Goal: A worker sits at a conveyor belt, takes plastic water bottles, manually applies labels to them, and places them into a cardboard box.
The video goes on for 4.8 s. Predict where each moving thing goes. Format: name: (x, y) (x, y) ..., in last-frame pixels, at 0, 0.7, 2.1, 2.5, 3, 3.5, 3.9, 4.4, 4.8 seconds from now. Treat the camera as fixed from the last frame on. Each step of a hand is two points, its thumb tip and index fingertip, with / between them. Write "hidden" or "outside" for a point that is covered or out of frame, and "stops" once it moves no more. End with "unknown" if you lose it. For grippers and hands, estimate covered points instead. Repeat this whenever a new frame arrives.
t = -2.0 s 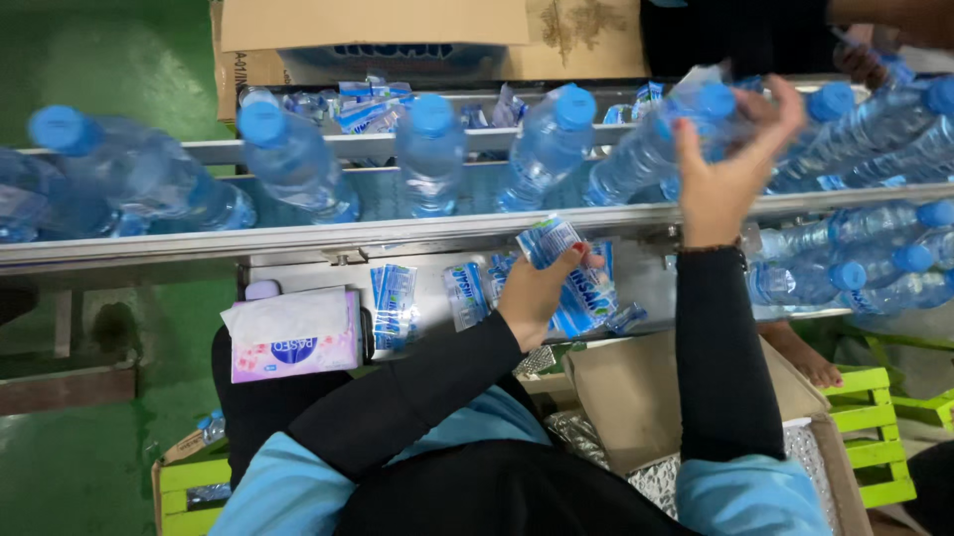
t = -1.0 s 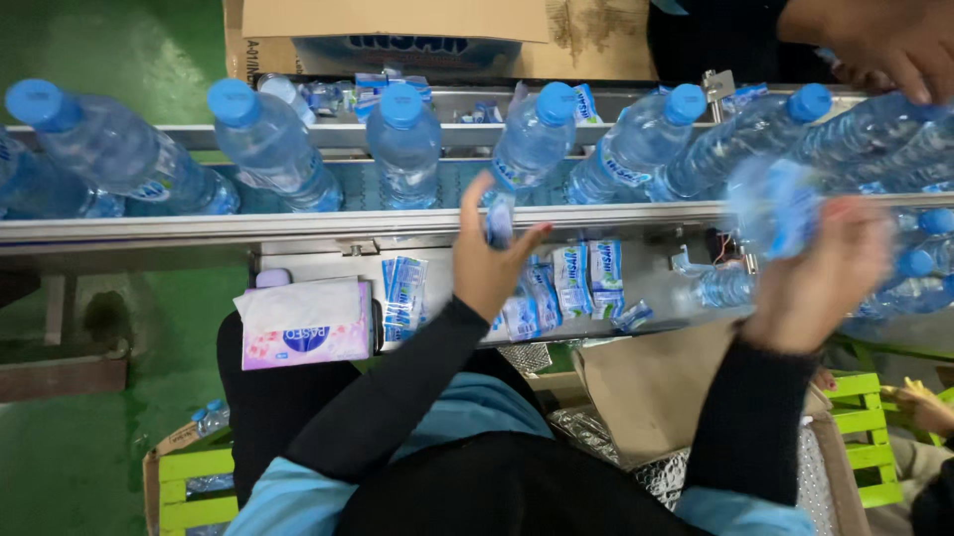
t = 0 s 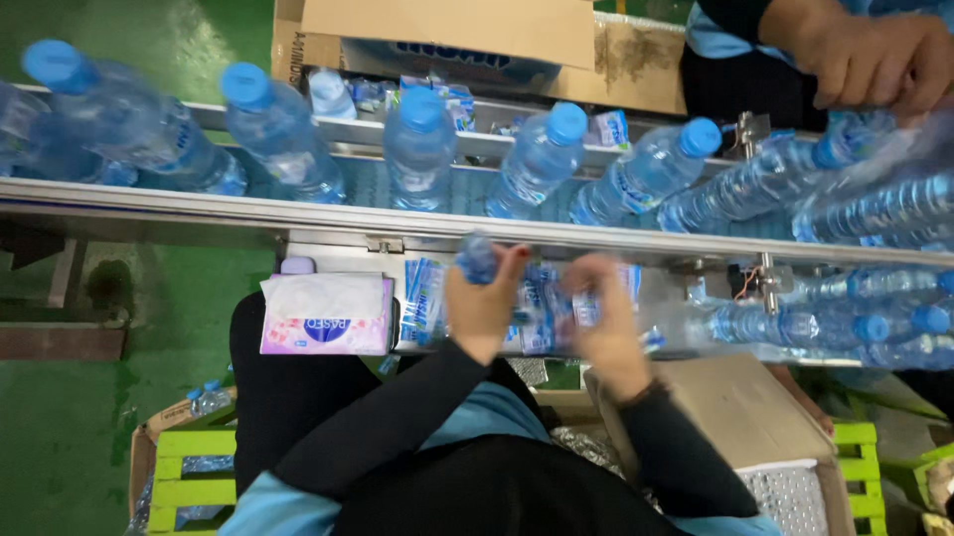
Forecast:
bunch of blue bottle labels: (479, 261) (540, 286) (419, 255) (377, 268) (307, 292) (318, 275) (418, 278) (395, 272) (381, 234)
blue label sleeve: hidden hidden (419, 98) (284, 150) (197, 161) (37, 145) (37, 145) (37, 145) hidden
blue label sleeve: hidden hidden hidden hidden hidden hidden (544, 117) (474, 167) (474, 167)
left hand: (527, 243)/(516, 269) (557, 271)/(571, 271) (422, 235)/(435, 214) (388, 238)/(396, 233) (315, 265)/(313, 260) (340, 249)/(335, 246) (426, 256)/(440, 244) (423, 252)/(418, 250) (433, 235)/(340, 171)

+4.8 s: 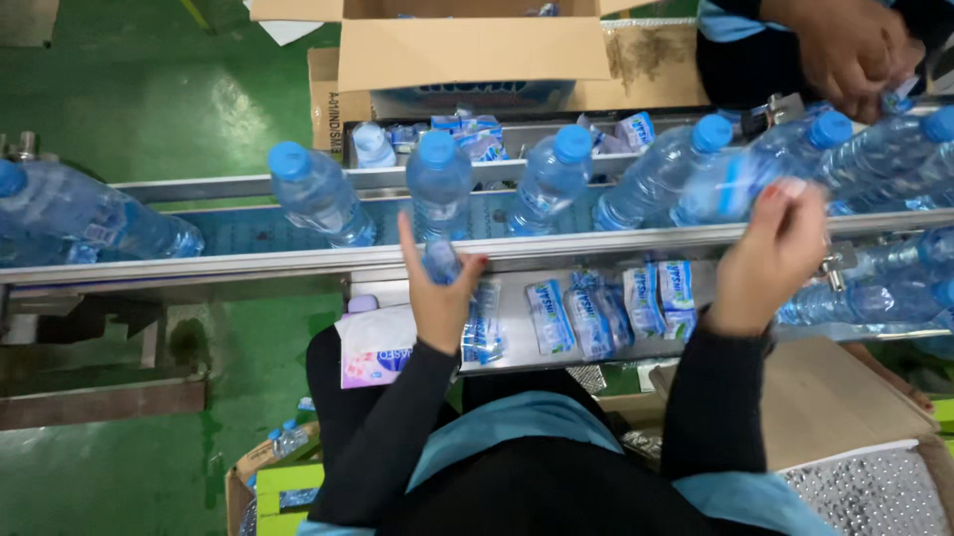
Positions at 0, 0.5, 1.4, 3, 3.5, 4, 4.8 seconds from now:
bunch of blue bottle labels: (441, 262) (461, 297) (524, 303) (544, 310) (547, 312) (576, 300) (565, 303)
blue label sleeve: (726, 188) (596, 182) hidden hidden hidden hidden hidden
blue label sleeve: hidden hidden hidden hidden outside (578, 183) (578, 183)
left hand: (489, 256)/(398, 212) (470, 286)/(476, 260) (538, 272)/(546, 272) (549, 289)/(561, 282) (555, 293)/(566, 290) (600, 285)/(595, 276) (566, 283)/(577, 264)
right hand: (761, 192)/(751, 211) (581, 205)/(670, 163) (732, 225)/(733, 223) unknown

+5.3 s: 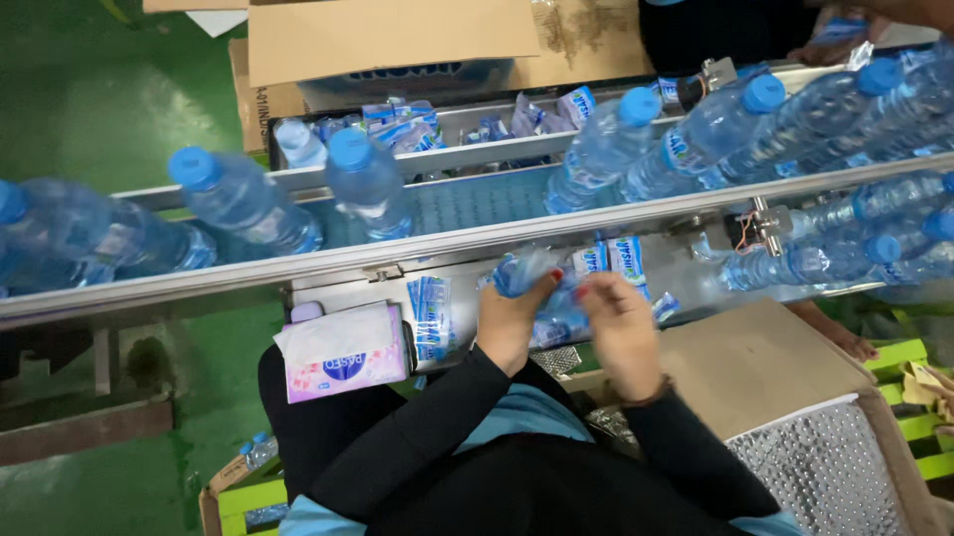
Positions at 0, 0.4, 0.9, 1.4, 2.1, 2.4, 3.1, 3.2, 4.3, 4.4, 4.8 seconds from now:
bunch of blue bottle labels: (537, 290) (548, 302) (531, 289) (564, 308) (556, 308) (546, 290) (556, 305) stops
blue label sleeve: hidden (797, 92) (636, 156) (636, 156) hidden hidden hidden hidden hidden hidden hidden
blue label sleeve: hidden hidden hidden hidden (766, 104) (679, 149) hidden hidden hidden hidden hidden
blue label sleeve: hidden hidden hidden hidden hidden hidden hidden hidden (863, 58) (780, 105) (682, 152)
left hand: (557, 274)/(552, 270) (546, 272)/(573, 274) (555, 278)/(551, 268) (562, 275)/(584, 271) (552, 276)/(574, 271) (555, 274)/(564, 271) (543, 282)/(549, 273) (548, 281)/(563, 272) (548, 275)/(571, 270) (545, 273)/(569, 270) (552, 276)/(578, 276)
right hand: (583, 292)/(578, 291) (833, 102)/(833, 110) (607, 268)/(593, 267) (950, 83)/(931, 100) (781, 100)/(835, 72) (678, 194)/(710, 185) unknown

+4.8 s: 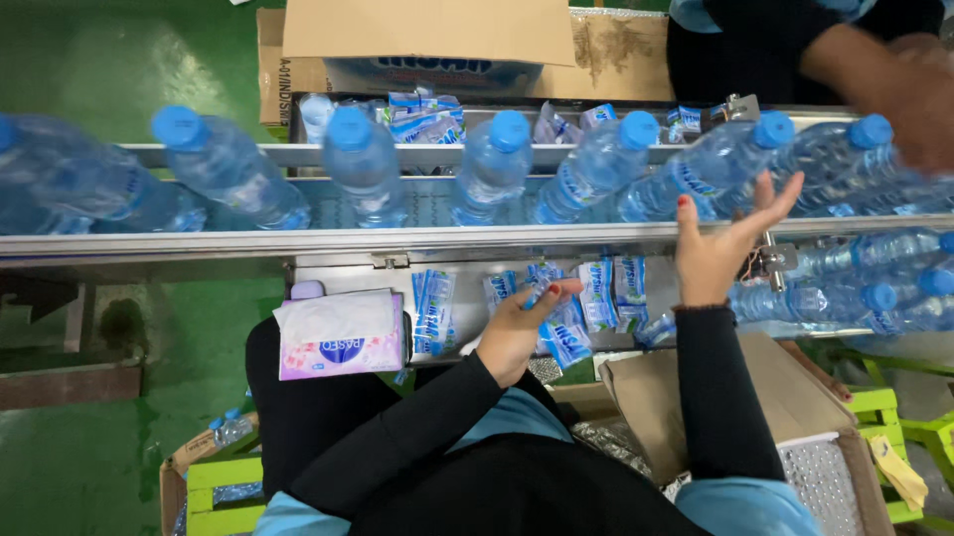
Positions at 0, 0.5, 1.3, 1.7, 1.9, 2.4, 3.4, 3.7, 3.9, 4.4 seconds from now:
stack of blue bottle labels: (501, 290) (501, 290) (501, 290) (501, 290) (501, 298) (487, 296) (437, 320) (427, 314) (423, 318) (382, 314)
blue label sleeve: hidden hidden hidden hidden hidden hidden hidden (518, 294) (652, 165) (502, 183)
left hand: (555, 285)/(579, 288) (542, 267)/(560, 260) (420, 282)/(416, 273) (477, 285)/(464, 269) (462, 291)/(451, 273) (514, 379)/(508, 334) (470, 298)/(452, 278) (462, 290)/(459, 275) (442, 299)/(455, 280) (437, 286)/(420, 284)
right hand: (688, 192)/(801, 173) (570, 308)/(573, 301) (633, 141)/(687, 131) (516, 264)/(516, 249) (497, 283)/(491, 254) (511, 292)/(518, 269) (488, 316)/(491, 313) (548, 273)/(545, 279) (670, 163)/(665, 185) (509, 199)/(573, 164)

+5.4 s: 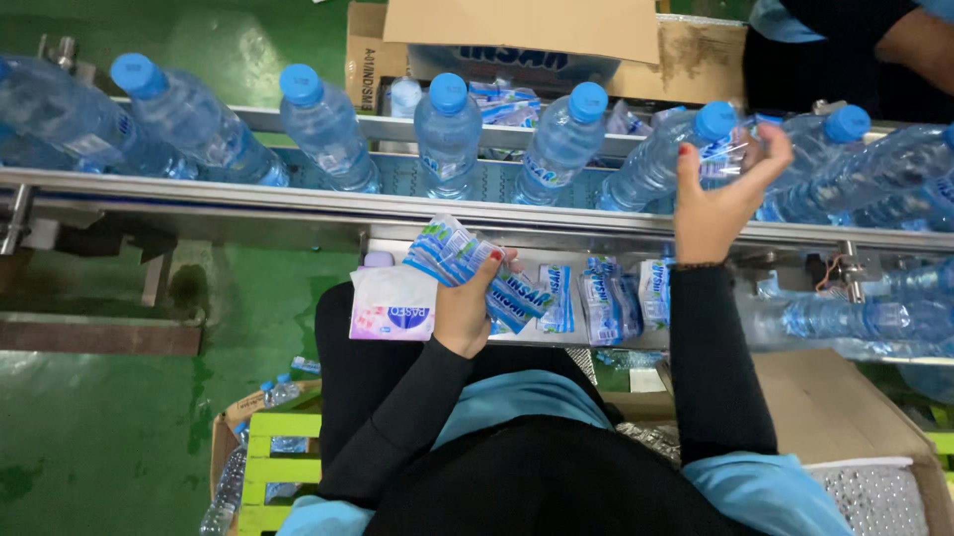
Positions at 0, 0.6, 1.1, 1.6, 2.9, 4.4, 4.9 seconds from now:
stack of blue bottle labels: (480, 272) (463, 279) (425, 287) (400, 282) (460, 275) (488, 282) (477, 285)
blue label sleeve: (727, 153) (665, 78) (513, 122) (438, 153) hidden hidden hidden
blue label sleeve: hidden hidden hidden hidden hidden (882, 130) (745, 153)
left hand: (494, 255)/(501, 251) (479, 261)/(491, 256) (444, 267)/(460, 262) (436, 260)/(425, 261) (481, 263)/(486, 249) (499, 267)/(506, 260) (491, 271)/(497, 265)
right hand: (695, 148)/(746, 136) (688, 97)/(687, 110) (501, 145)/(545, 82) (463, 287)/(471, 274) (849, 164)/(821, 179) (856, 144)/(876, 161) (720, 158)/(818, 133)

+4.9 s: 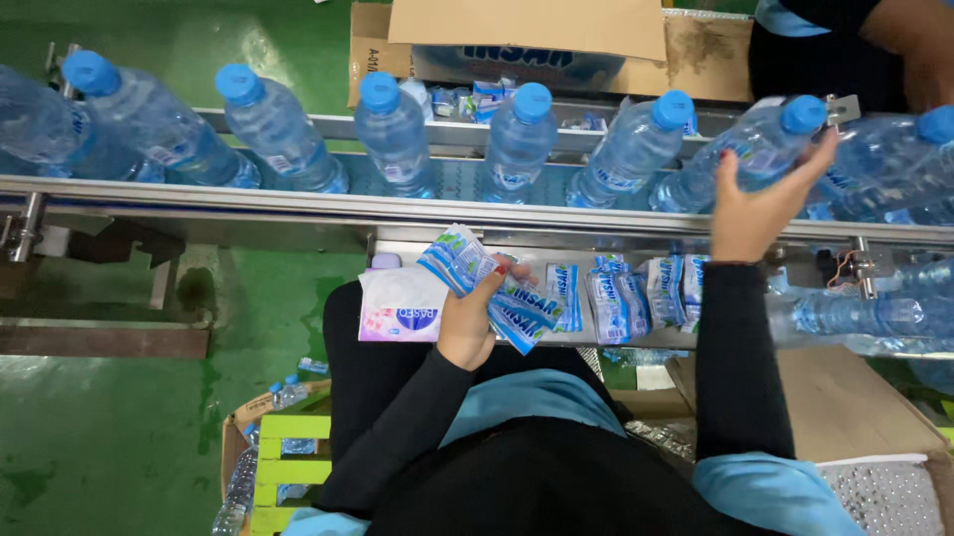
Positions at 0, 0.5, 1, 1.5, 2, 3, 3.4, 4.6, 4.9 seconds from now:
stack of blue bottle labels: (487, 286) (476, 284) (445, 294) (415, 296) (428, 286) (102, 113) outside (387, 326) (437, 323)
blue label sleeve: (757, 149) (655, 168) (470, 161) (400, 160) hidden hidden hidden hidden hidden
left hand: (501, 271)/(507, 265) (508, 275)/(504, 266) (470, 280)/(469, 273) (431, 278)/(418, 264) (464, 260)/(444, 255) (183, 128)/(61, 116) (67, 136)/outside (410, 301)/(394, 302) (451, 307)/(438, 289)
right hand: (731, 154)/(832, 127) (639, 204)/(741, 183) (458, 142)/(517, 79) (381, 160)/(444, 76) (471, 287)/(477, 284) (516, 157)/(583, 79) (443, 171)/(501, 87) (451, 310)/(450, 295) (491, 307)/(486, 306)

